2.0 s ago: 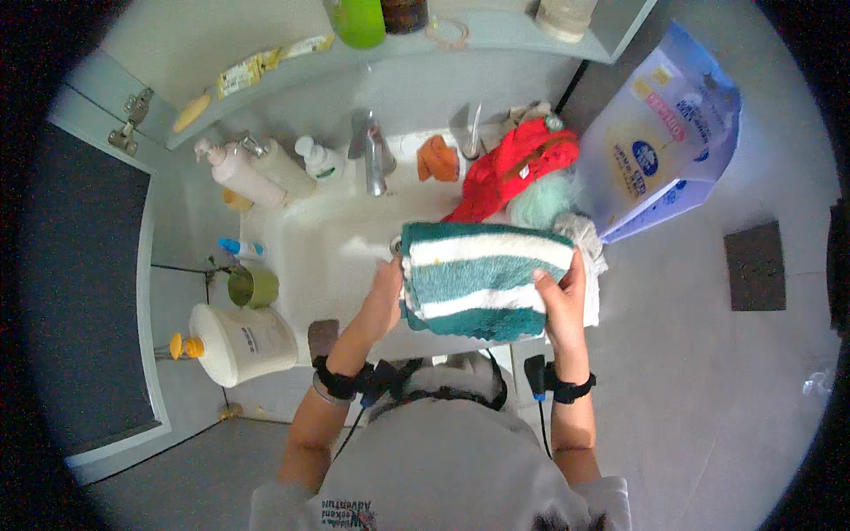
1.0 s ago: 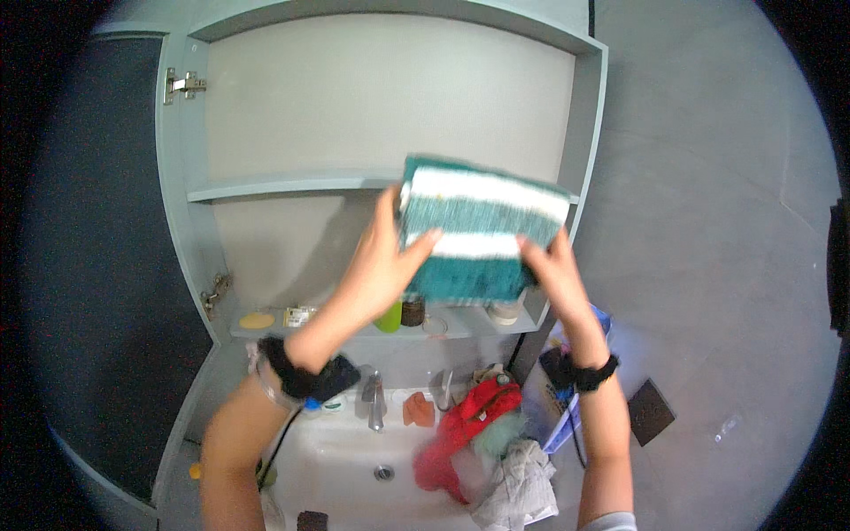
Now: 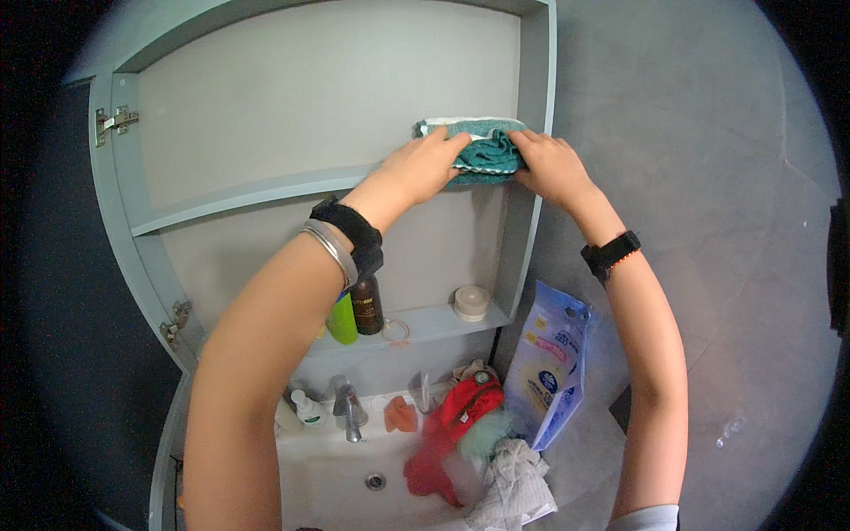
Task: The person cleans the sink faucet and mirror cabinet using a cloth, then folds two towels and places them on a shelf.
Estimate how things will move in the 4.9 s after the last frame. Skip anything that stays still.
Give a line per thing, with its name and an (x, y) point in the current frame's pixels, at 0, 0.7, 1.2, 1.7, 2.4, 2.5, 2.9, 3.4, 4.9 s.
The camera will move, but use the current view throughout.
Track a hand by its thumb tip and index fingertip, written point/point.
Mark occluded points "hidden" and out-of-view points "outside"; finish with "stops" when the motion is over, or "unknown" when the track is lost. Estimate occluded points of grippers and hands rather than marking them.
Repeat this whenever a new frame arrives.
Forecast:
green and white striped towel: (475, 149) (474, 119) (477, 130) (475, 128) (474, 128) (473, 127) (475, 129) (478, 132) hidden
red towel with brown stripes: (452, 427) (452, 427) (452, 427) (452, 427) (452, 427) (452, 427) (452, 427) (452, 427) (469, 397)
left hand: (453, 172)/(465, 141) (432, 135)/(461, 116) (451, 147)/(454, 137) (464, 160)/(457, 141) (462, 163)/(460, 136) (466, 167)/(460, 139) (474, 169)/(455, 147) (454, 171)/(447, 147) (477, 409)/(463, 380)
right hand: (522, 173)/(510, 134) (519, 144)/(509, 116) (514, 158)/(508, 144) (506, 158)/(498, 150) (505, 149)/(489, 134) (500, 158)/(484, 141) (498, 158)/(486, 141) (540, 137)/(532, 122) (576, 515)/(572, 509)

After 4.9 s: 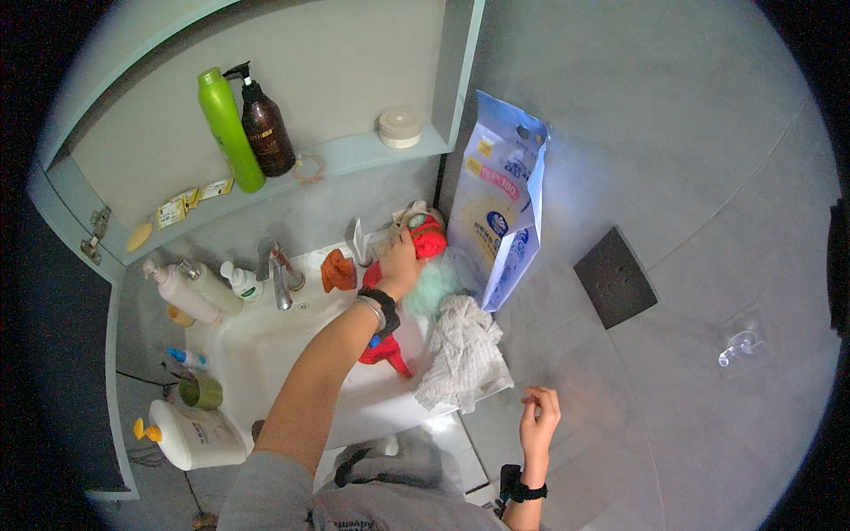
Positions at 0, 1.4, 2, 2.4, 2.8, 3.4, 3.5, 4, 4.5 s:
red towel with brown stripes: (414, 247) (300, 421) (345, 515) (371, 522) outside outside outside outside (455, 494)
left hand: (423, 260)/(406, 226) (254, 458)/(221, 432) (312, 517)/(300, 493) (298, 512)/(301, 502) outside (429, 526)/(432, 515) (440, 527)/(444, 517) (407, 516)/(403, 510) (429, 504)/(427, 485)
right hand: (534, 400)/(530, 392) (438, 448)/(433, 435) (402, 519)/(400, 514) (448, 515)/(445, 510) (535, 520)/(536, 517) outside/(473, 506) outside/(441, 512) (422, 530)/(415, 515) outside

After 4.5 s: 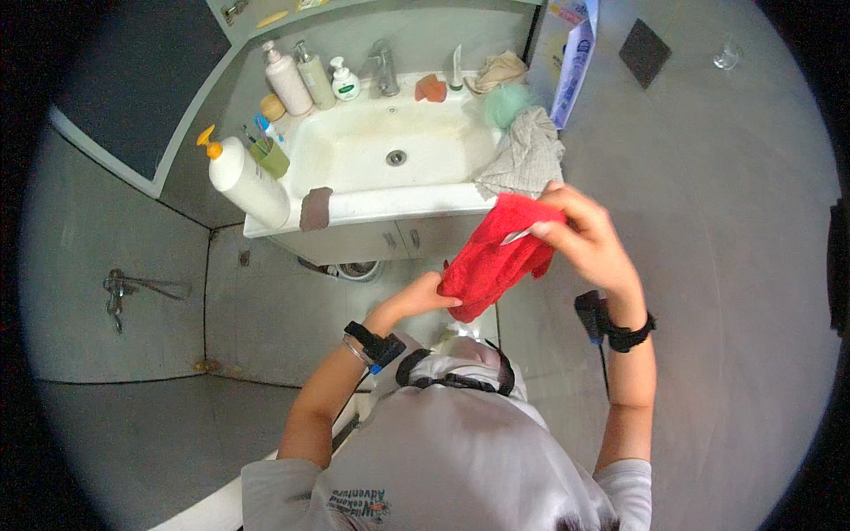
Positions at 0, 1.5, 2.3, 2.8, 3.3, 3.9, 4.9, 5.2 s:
red towel with brown stripes: (498, 255) (472, 262) (431, 284) (410, 292) (395, 281) (391, 276) (428, 315) (429, 308)
left hand: (458, 305)/(461, 285) (360, 273)/(369, 263) (399, 265)/(407, 255) (379, 270)/(392, 266) (346, 267)/(364, 261) (313, 266)/(323, 260) (337, 329)/(344, 326) (342, 312)/(341, 312)
right hand: (535, 228)/(534, 220) (544, 156)/(541, 142) (460, 272)/(454, 261) (450, 286)/(433, 270) (436, 314)/(433, 308) (485, 305)/(481, 293) (523, 287)/(524, 285) (541, 271)/(541, 268)

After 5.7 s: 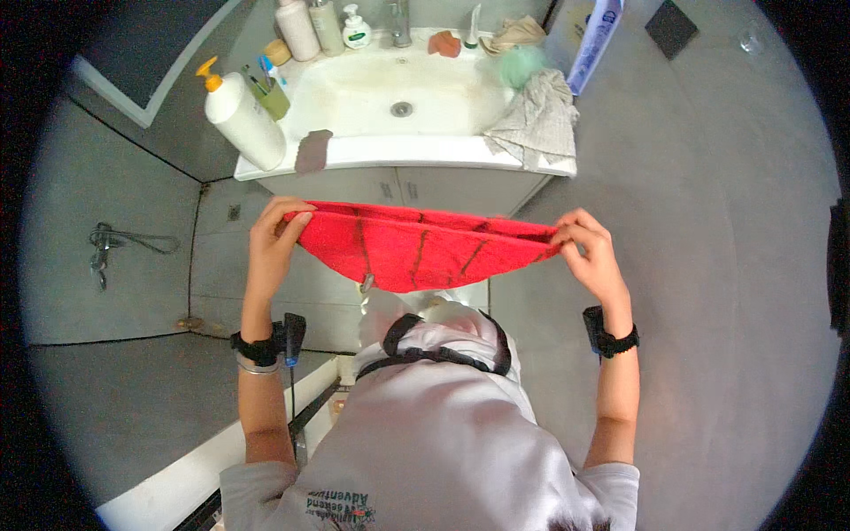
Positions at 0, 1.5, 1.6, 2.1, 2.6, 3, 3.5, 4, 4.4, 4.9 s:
red towel with brown stripes: (418, 246) (453, 225) (455, 219) (449, 210) (446, 229) (450, 239) (446, 233) (453, 239) (446, 246) (454, 217)
left hand: (308, 216)/(311, 210) (357, 211)/(374, 210) (381, 203)/(398, 203) (425, 214)/(442, 199) (422, 232)/(429, 214) (426, 251)/(445, 233) (410, 239)/(422, 226) (421, 241)/(432, 228) (407, 230)/(420, 220) (406, 199)/(414, 191)
right hand: (563, 246)/(560, 244) (558, 192)/(561, 190) (535, 193)/(538, 191) (449, 215)/(453, 207) (486, 204)/(483, 197) (477, 218)/(487, 207) (502, 211)/(505, 202) (509, 222)/(507, 212) (515, 235)/(521, 224) (511, 219)/(523, 212)

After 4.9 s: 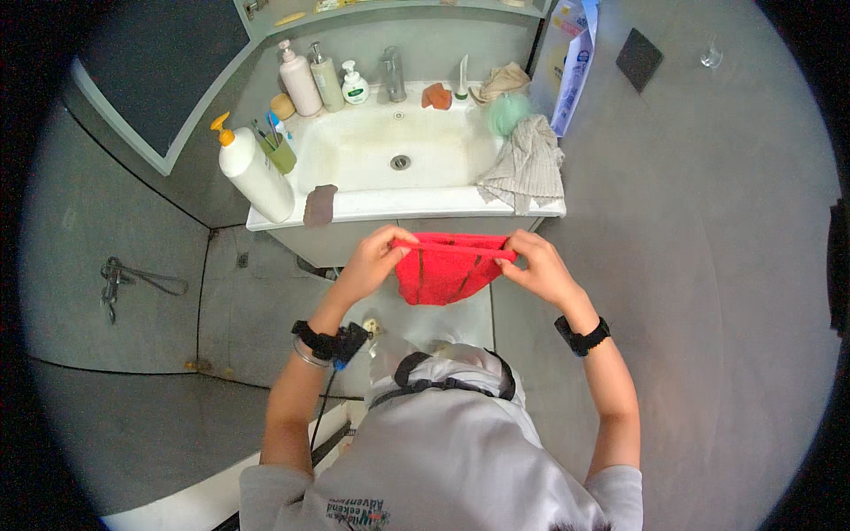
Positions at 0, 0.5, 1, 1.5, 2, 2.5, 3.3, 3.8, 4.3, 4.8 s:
red towel with brown stripes: (449, 265) (452, 271) (450, 273) (465, 276) (463, 266) (477, 248) (484, 276) (464, 279) (469, 283) (457, 296)
left hand: (406, 251)/(412, 243) (411, 250)/(423, 236) (437, 260)/(435, 243) (451, 244)/(448, 237) (414, 239)/(447, 243) (427, 284)/(434, 247) (433, 256)/(436, 243) (411, 240)/(421, 237) (417, 280)/(419, 255) (429, 287)/(427, 267)
right hand: (501, 264)/(512, 256) (500, 249)/(516, 245) (500, 257)/(500, 226) (484, 306)/(484, 261) (504, 268)/(496, 249) (517, 287)/(512, 268) (530, 261)/(532, 243) (530, 261)/(509, 246) (517, 275)/(523, 243) (519, 261)/(503, 262)

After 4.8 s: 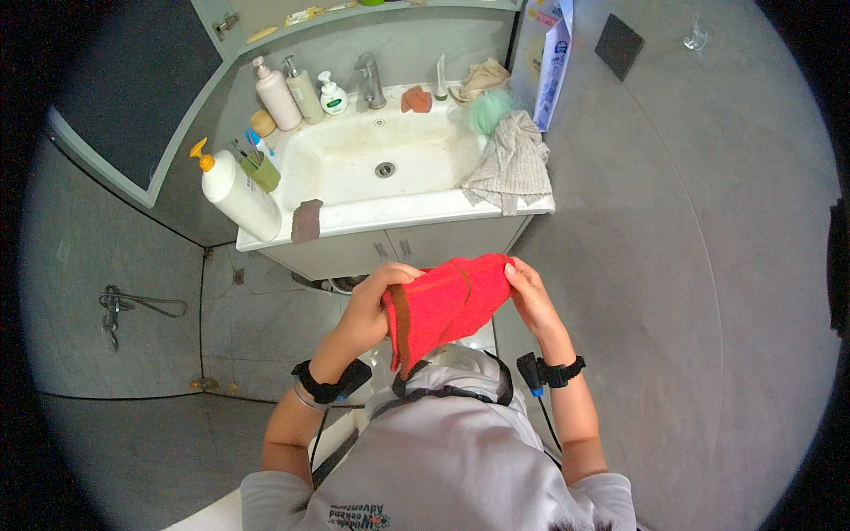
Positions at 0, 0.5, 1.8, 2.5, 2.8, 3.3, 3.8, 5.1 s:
red towel with brown stripes: (445, 305) (446, 299) (468, 313) (455, 295) (457, 286) (455, 250) outside outside
left hand: (415, 300)/(411, 281) (419, 300)/(410, 278) (404, 269)/(436, 274) (408, 276)/(427, 271) (416, 280)/(432, 279) (422, 264)/(423, 236) (365, 1)/outside outside
right hand: (507, 264)/(491, 265) (507, 268)/(484, 272) (543, 264)/(516, 255) (500, 276)/(486, 268) (505, 269)/(490, 264) (490, 258)/(486, 230) outside outside

